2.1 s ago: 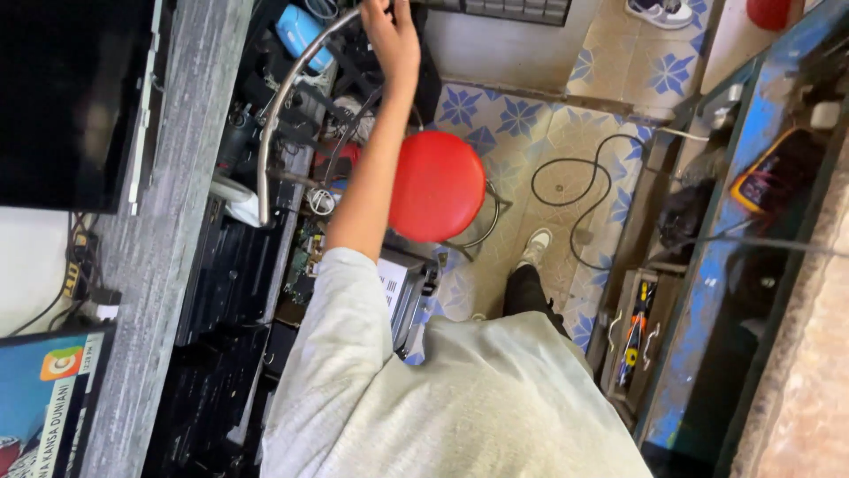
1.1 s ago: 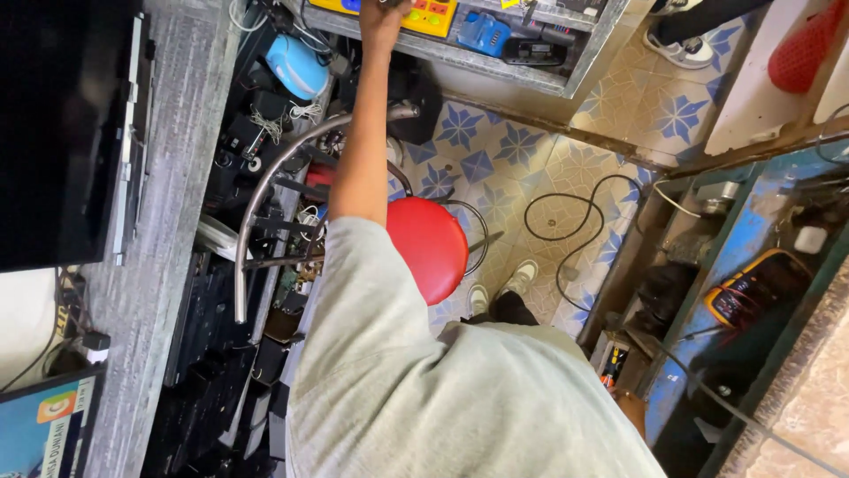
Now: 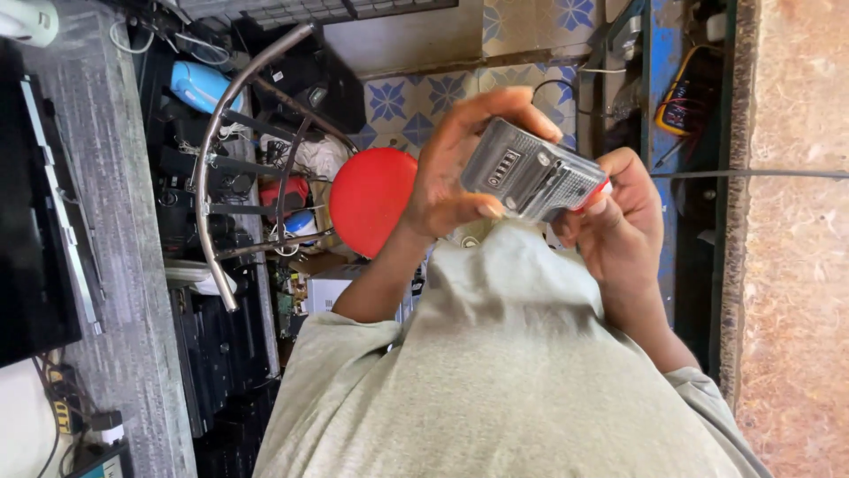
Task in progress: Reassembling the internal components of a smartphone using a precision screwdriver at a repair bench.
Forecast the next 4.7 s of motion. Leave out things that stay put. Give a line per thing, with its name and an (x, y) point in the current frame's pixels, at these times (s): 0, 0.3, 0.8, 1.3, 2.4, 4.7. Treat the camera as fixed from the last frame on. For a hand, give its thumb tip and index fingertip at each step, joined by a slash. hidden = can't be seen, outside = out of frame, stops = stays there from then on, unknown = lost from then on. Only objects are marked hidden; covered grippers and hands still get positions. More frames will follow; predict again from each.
clear grey universal battery charger: (531, 173) (520, 164) (519, 181) (548, 186) (615, 209) (239, 7)
small red phone battery: (596, 195) (596, 211) (599, 214) (590, 230) (615, 250) outside
left hand: (489, 200)/(519, 99) (486, 143)/(523, 97) (471, 143)/(510, 130) (459, 122)/(580, 144) (591, 144)/(680, 169) (223, 3)/(232, 7)
right hand: (593, 199)/(596, 187) (608, 219)/(595, 207) (596, 238)/(597, 201) (589, 248)/(588, 243) (597, 259)/(575, 257) unknown

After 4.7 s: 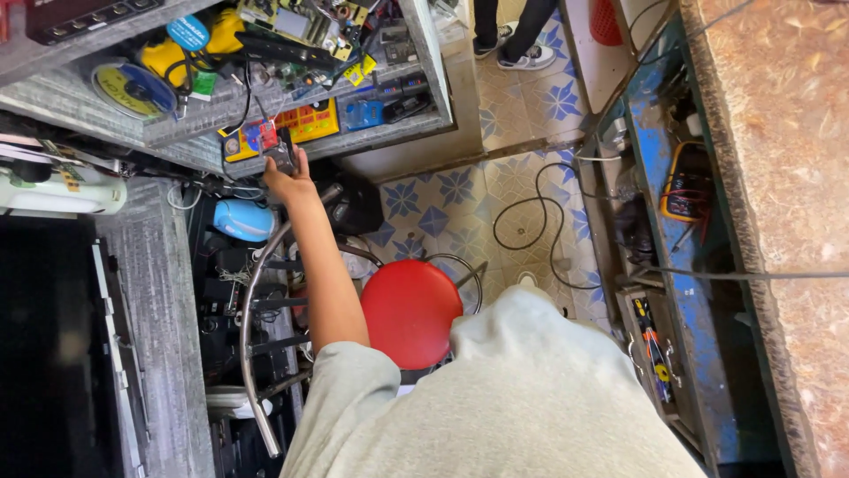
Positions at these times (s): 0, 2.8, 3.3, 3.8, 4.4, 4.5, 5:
clear grey universal battery charger: (281, 155) (292, 135) (291, 124) hidden hidden hidden hidden
left hand: (269, 155)/(275, 156) (273, 137)/(290, 139) (278, 142)/(286, 136) (516, 279)/(521, 275) outside outside outside

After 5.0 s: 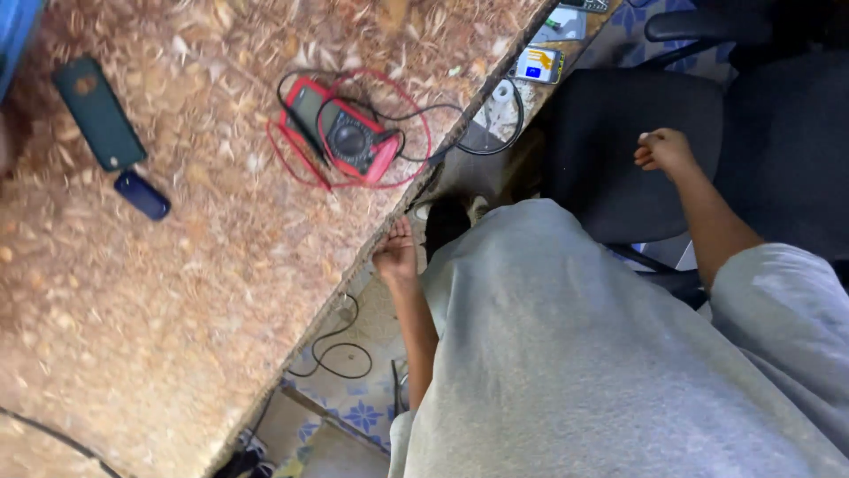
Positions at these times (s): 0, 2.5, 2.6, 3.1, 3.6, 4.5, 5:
right hand: (639, 139)/(638, 145) (563, 76)/(560, 68) (559, 73)/(557, 67) (572, 5)/outside outside outside outside

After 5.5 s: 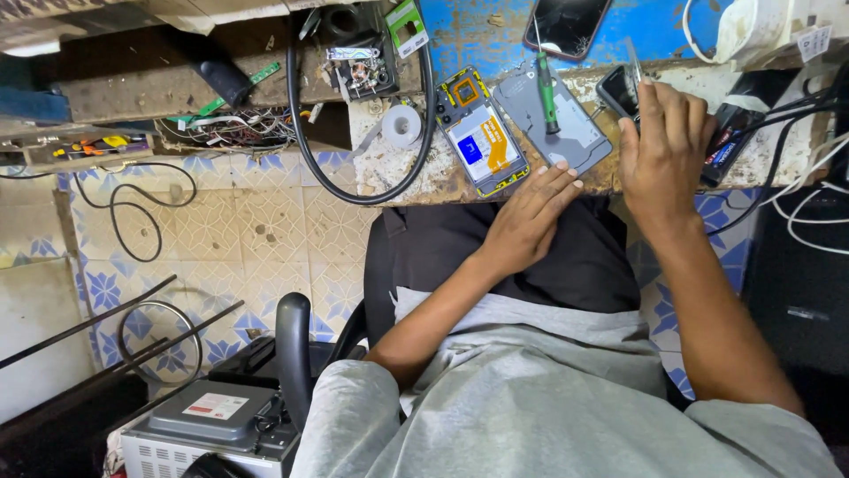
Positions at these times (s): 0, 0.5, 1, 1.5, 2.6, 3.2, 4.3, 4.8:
opened smartphone with exposed battery: (480, 134) (480, 134) (486, 129) (478, 138) (501, 180) (443, 171) (488, 138) (489, 143)
green precision screwdriver: (545, 88) (545, 88) (545, 88) (557, 77) (552, 204) (550, 196) (569, 219) (568, 222)
grey phone back cover: (553, 117) (553, 117) (553, 117) (553, 117) (553, 117) (532, 123) (532, 139) (532, 139)
left hand: (556, 208)/(577, 184) (539, 217)/(564, 204) (524, 196)/(536, 177) (477, 211)/(471, 197) (482, 250)/(503, 211) (404, 204)/(474, 161) (443, 135)/(524, 125) (441, 142)/(523, 127)
right hand: (622, 116)/(644, 83) (627, 110)/(652, 71) (613, 141)/(600, 122) (552, 94)/(551, 50) (527, 215)/(545, 243) (542, 203)/(551, 169) (575, 229)/(583, 221) (573, 230)/(579, 224)

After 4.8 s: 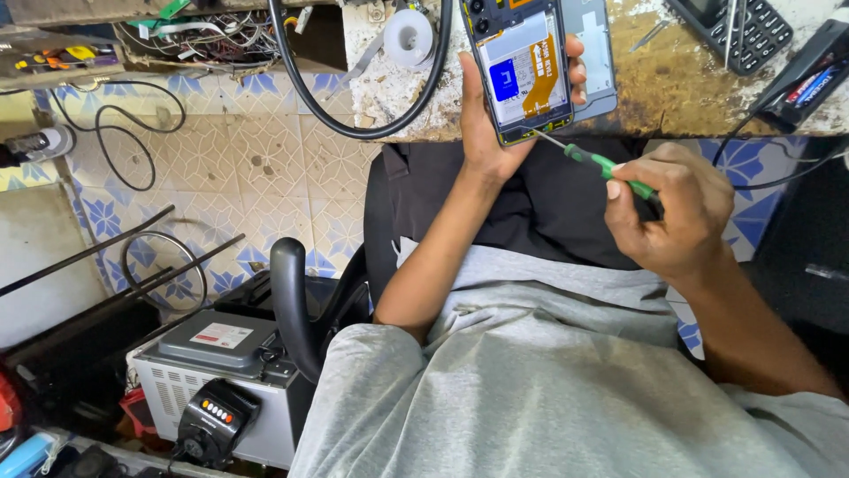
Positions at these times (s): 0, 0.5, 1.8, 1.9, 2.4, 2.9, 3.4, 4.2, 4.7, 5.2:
opened smartphone with exposed battery: (519, 62) (520, 63) (521, 61) (517, 60) (515, 59) (510, 56) (508, 53) (507, 38) stops
green precision screwdriver: (605, 166) (602, 167) (622, 143) (602, 140) (599, 137) (598, 124) (625, 121) (626, 119) (608, 118) (615, 111)
left hand: (461, 58)/(568, 40) (463, 60)/(566, 38) (475, 57)/(568, 37) (470, 54)/(564, 37) (470, 56)/(566, 37) (464, 54)/(556, 29) (463, 64)/(543, 24) (464, 55)/(553, 23) (461, 49)/(548, 13) (459, 51)/(544, 14)
right hand: (616, 178)/(624, 171) (614, 180)/(618, 169) (626, 154)/(632, 135) (607, 170)/(608, 156) (607, 163)/(610, 152) (615, 144)/(615, 126) (629, 136)/(636, 118) (627, 131)/(646, 109) (628, 122)/(629, 112) (654, 130)/(636, 108)

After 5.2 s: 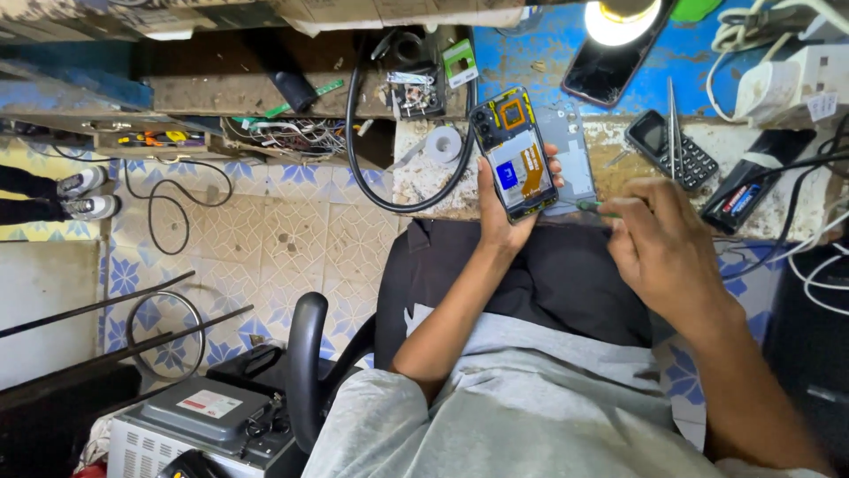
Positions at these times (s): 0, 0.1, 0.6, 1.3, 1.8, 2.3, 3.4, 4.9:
green precision screwdriver: (594, 207) (605, 210) (607, 213) (604, 216) (602, 213) (609, 214) stops
right hand: (625, 224)/(610, 206) (607, 215)/(623, 199) (602, 221)/(615, 204) (612, 224)/(612, 209) (605, 220)/(614, 213) (619, 224)/(619, 209) (623, 225)/(623, 214) (627, 223)/(630, 214)

